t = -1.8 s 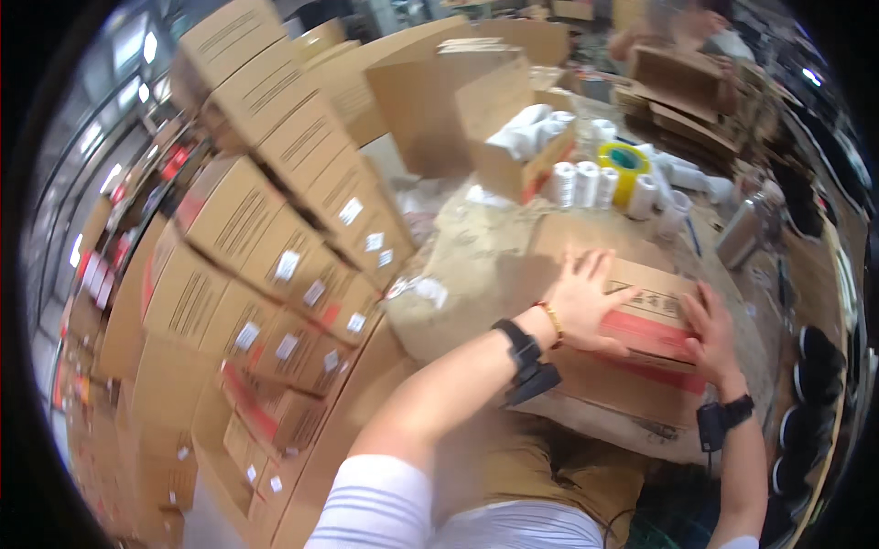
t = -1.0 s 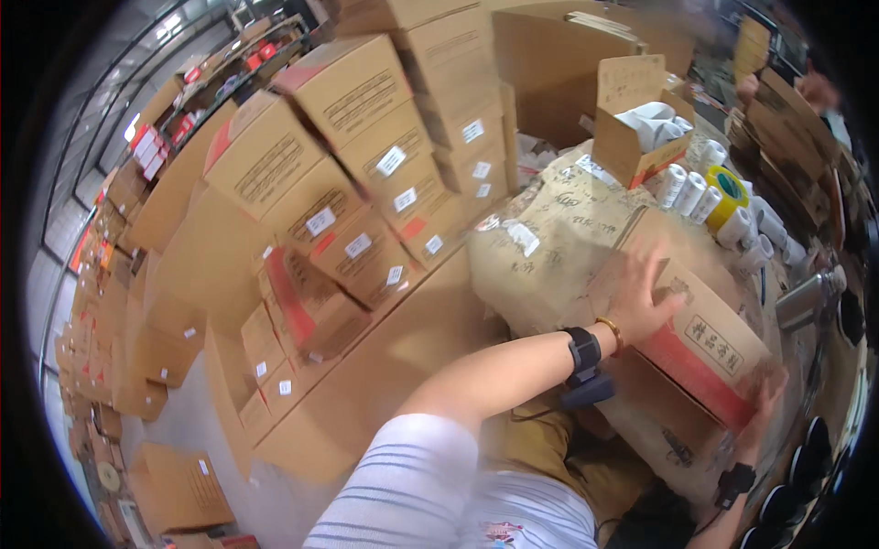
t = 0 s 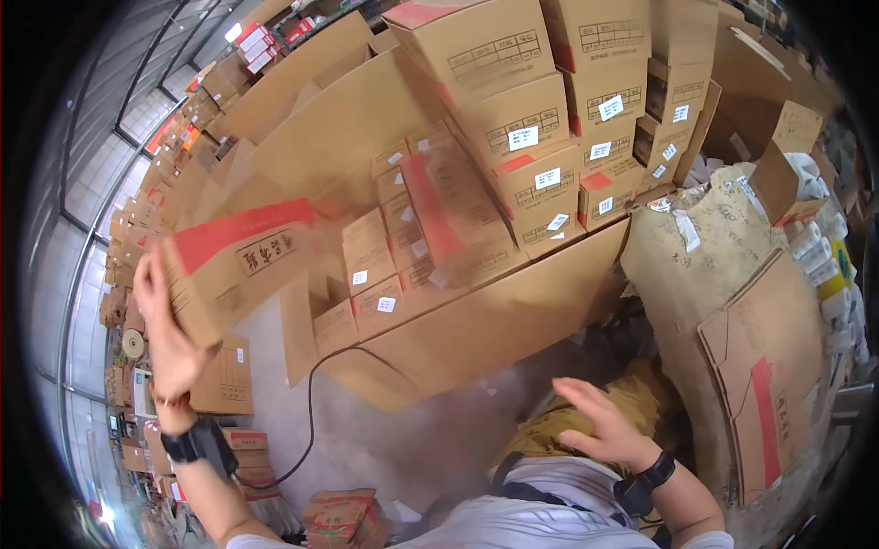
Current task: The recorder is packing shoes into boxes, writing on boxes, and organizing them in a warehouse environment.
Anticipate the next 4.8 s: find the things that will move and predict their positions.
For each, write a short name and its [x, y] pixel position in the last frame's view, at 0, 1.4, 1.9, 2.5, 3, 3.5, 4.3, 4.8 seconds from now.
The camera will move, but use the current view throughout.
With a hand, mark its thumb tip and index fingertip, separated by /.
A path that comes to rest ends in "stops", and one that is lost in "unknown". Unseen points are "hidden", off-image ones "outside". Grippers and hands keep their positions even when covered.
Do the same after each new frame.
left hand: [217, 330]/[171, 240] [416, 295]/[409, 261] [681, 416]/[695, 413] [686, 422]/[697, 421] [697, 410]/[706, 407] unknown
right hand: [559, 445]/[556, 389] [558, 418]/[558, 394] [637, 464]/[644, 444] [649, 458]/[653, 441] [655, 465]/[659, 454] [649, 461]/[655, 451] [642, 462]/[648, 451] unknown

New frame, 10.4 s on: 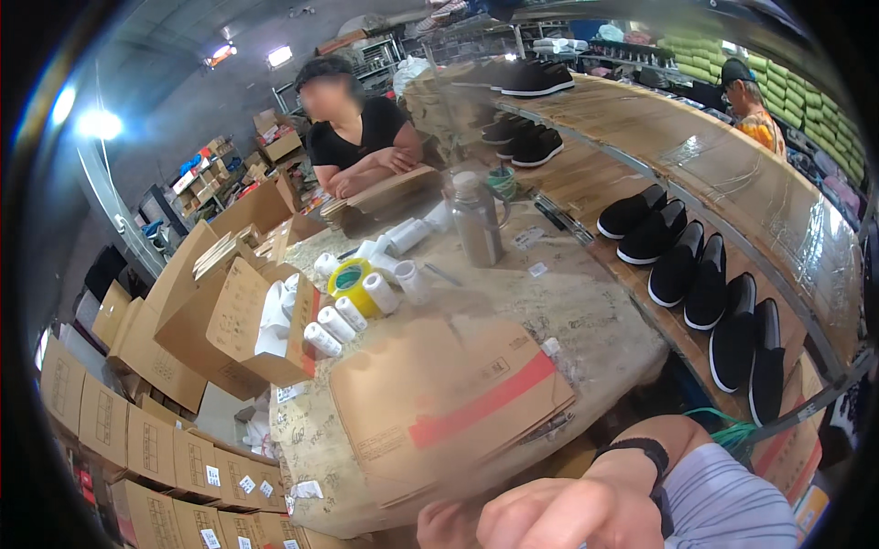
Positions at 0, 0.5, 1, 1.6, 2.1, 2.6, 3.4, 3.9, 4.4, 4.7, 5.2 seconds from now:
brown shoebox with red stripe: [448, 401] [448, 401] [448, 401] [448, 401] [448, 401] [448, 401] [438, 403] [398, 417] [387, 379] [398, 373] [410, 386]
right hand: outside outside outside [507, 393]/[478, 342] [515, 382]/[490, 340] outside [530, 417]/[528, 375] [498, 456]/[486, 420] [467, 359]/[443, 332] [422, 347]/[416, 334] [454, 356]/[435, 312]

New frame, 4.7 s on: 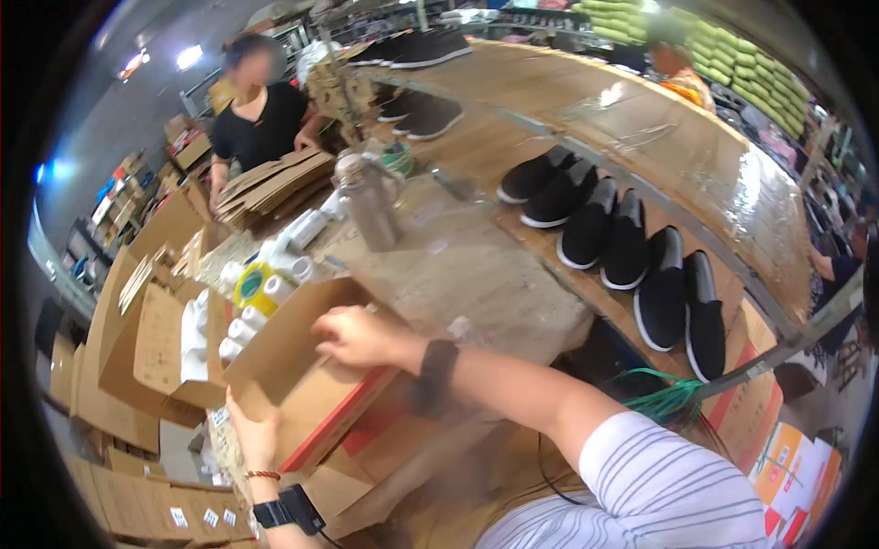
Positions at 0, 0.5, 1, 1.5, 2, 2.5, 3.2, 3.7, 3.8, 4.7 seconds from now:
brown shoebox with red stripe: [309, 377] [325, 389] [341, 384] [349, 382] [343, 385] [335, 385] [344, 387] [332, 384] [331, 385] [325, 396]
black slip-on shoe: [586, 225] [586, 225] [586, 225] [586, 225] [585, 227] [491, 320] stops
black slip-on shoe: [624, 242] [624, 242] [624, 242] [624, 242] [621, 259] [531, 282] [543, 291] [535, 288] stops
left hand: [267, 414]/[228, 386] [259, 417]/[230, 395] [267, 410]/[253, 388] [303, 420]/[284, 394] [309, 418]/[288, 391] [305, 417]/[286, 390] [301, 414]/[282, 388] [312, 418]/[287, 393] stops
right hand: [322, 349]/[315, 335] [357, 352]/[331, 309] [385, 331]/[380, 306] [482, 302]/[483, 306] [592, 218]/[607, 202] [505, 314]/[516, 309] [493, 314]/[503, 311] [500, 313]/[508, 312] [502, 313]/[510, 311] [506, 308]/[513, 309]

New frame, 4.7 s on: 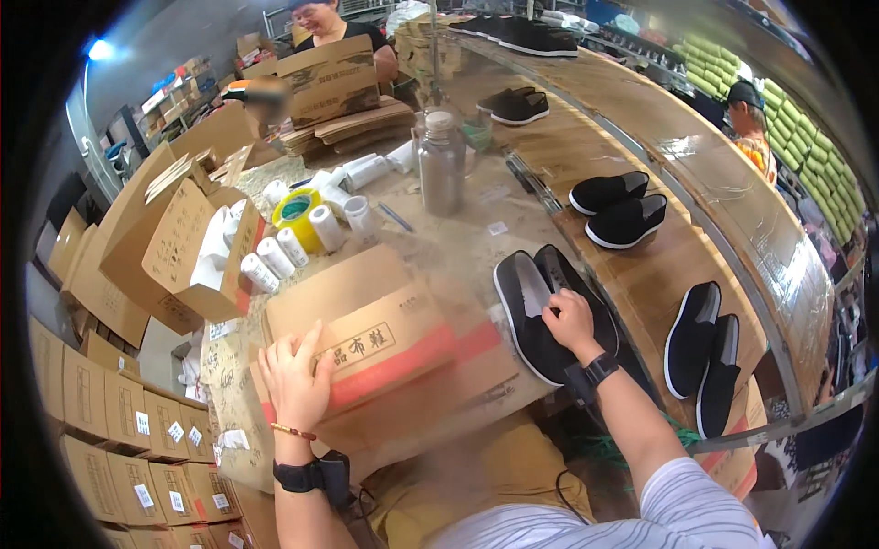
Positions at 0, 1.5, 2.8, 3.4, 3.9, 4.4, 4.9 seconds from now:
brown shoebox with red stripe: [354, 343] [340, 331] [340, 331] [340, 331] [340, 331] [352, 361] [367, 362]
black slip-on shoe: [529, 318] [530, 317] [465, 328] [400, 354] [393, 371] hidden hidden
black slip-on shoe: [577, 295] [577, 298] [554, 325] [498, 315] [368, 333] hidden hidden
left hand: [327, 358]/[314, 326] [417, 509]/[410, 496] [429, 378]/[412, 335] [371, 392]/[379, 372] [285, 383]/[270, 347] [272, 391]/[278, 383] [384, 405]/[352, 336]
right hand: [547, 309]/[553, 312] [548, 308]/[554, 310] [528, 344]/[520, 338] [491, 313]/[466, 305] [449, 255]/[452, 246] [436, 302]/[423, 236] [444, 351]/[408, 305]

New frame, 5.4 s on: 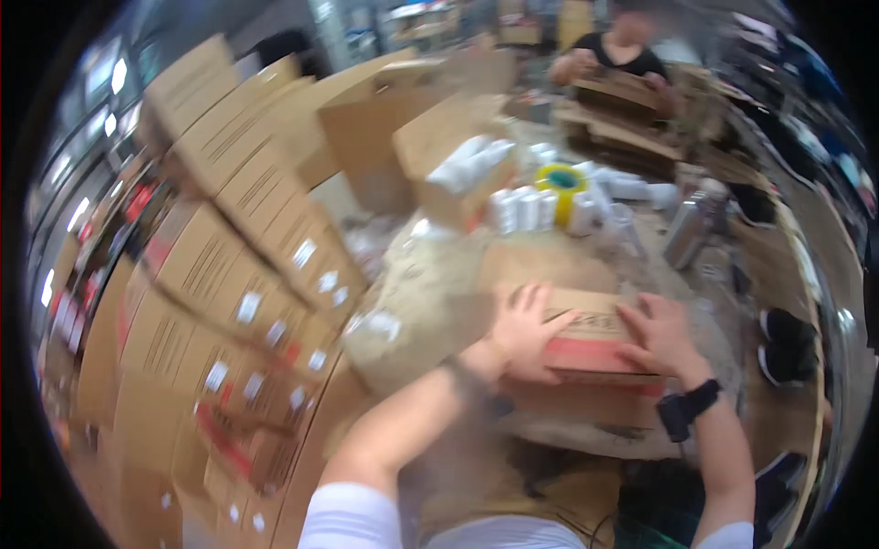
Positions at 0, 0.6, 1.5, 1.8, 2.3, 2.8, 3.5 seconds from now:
brown shoebox with red stripe: [593, 336] [589, 342] [603, 356] [595, 350] [592, 342] [597, 342] [100, 241]
left hand: [553, 378]/[575, 311] [555, 365]/[565, 324] [546, 365]/[561, 324] [548, 375]/[561, 333] [543, 390]/[579, 359] [527, 381]/[499, 318] [125, 326]/[109, 291]
right hand: [622, 352]/[623, 311] [606, 353]/[615, 311] [614, 356]/[617, 335] [638, 340]/[668, 308] [653, 336]/[669, 319] [654, 379]/[665, 330] [596, 366]/[604, 340]

